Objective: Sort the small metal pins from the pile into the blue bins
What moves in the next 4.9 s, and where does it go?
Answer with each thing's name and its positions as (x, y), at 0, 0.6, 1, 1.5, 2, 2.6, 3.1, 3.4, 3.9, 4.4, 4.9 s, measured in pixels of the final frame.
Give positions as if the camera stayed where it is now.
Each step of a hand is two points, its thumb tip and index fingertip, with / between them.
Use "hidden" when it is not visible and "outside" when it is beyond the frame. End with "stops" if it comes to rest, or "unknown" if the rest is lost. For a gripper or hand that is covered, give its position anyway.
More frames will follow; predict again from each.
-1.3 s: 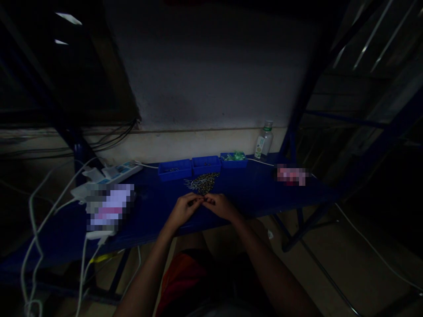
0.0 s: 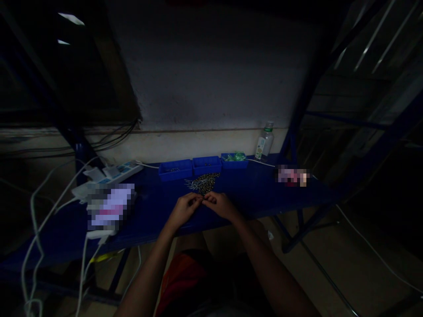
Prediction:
small metal pin: (203, 200) (203, 198) (203, 201) (203, 199) (202, 198) (199, 183) (196, 176) hidden hidden hidden hidden
left hand: (202, 200)/(205, 200) (202, 200)/(205, 201) (204, 202)/(206, 205) (201, 201)/(202, 202) (201, 200)/(203, 200) (202, 182)/(202, 181) (200, 175)/(199, 171) (193, 196)/(193, 197) (195, 206)/(186, 213) (199, 199)/(195, 207) (199, 199)/(199, 203)

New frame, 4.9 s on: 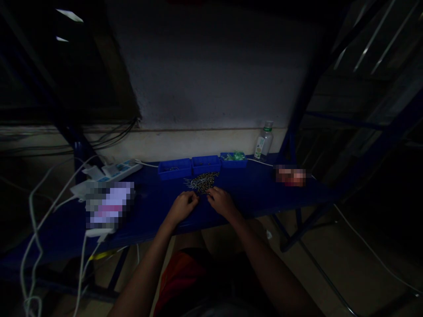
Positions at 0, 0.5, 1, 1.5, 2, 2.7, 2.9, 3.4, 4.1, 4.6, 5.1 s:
left hand: (199, 198)/(198, 202) (198, 199)/(199, 201) (199, 198)/(201, 196) (200, 201)/(203, 201) (200, 201)/(202, 203) (200, 200)/(202, 202) (200, 200)/(202, 202) (201, 200)/(203, 202) (201, 199)/(203, 197) (202, 200)/(206, 199) (202, 201)/(204, 201)

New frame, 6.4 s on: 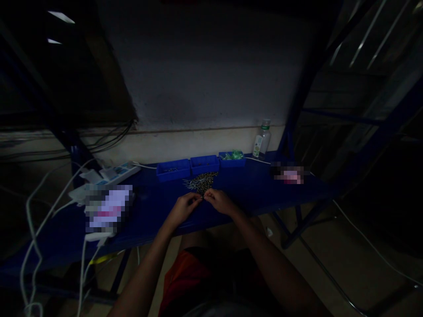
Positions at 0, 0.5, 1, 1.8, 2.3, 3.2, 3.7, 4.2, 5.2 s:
small metal pin: (203, 197) (203, 199) (201, 199) (194, 167) hidden hidden hidden hidden hidden
small metal pin: hidden hidden hidden hidden (207, 191) (202, 199) stops
left hand: (201, 200)/(203, 198) (204, 204)/(204, 201) (201, 202)/(203, 201) (195, 168)/(193, 165) (185, 185)/(186, 186) (199, 198)/(202, 198) (204, 201)/(206, 202) (203, 201)/(202, 205) (200, 202)/(202, 201)

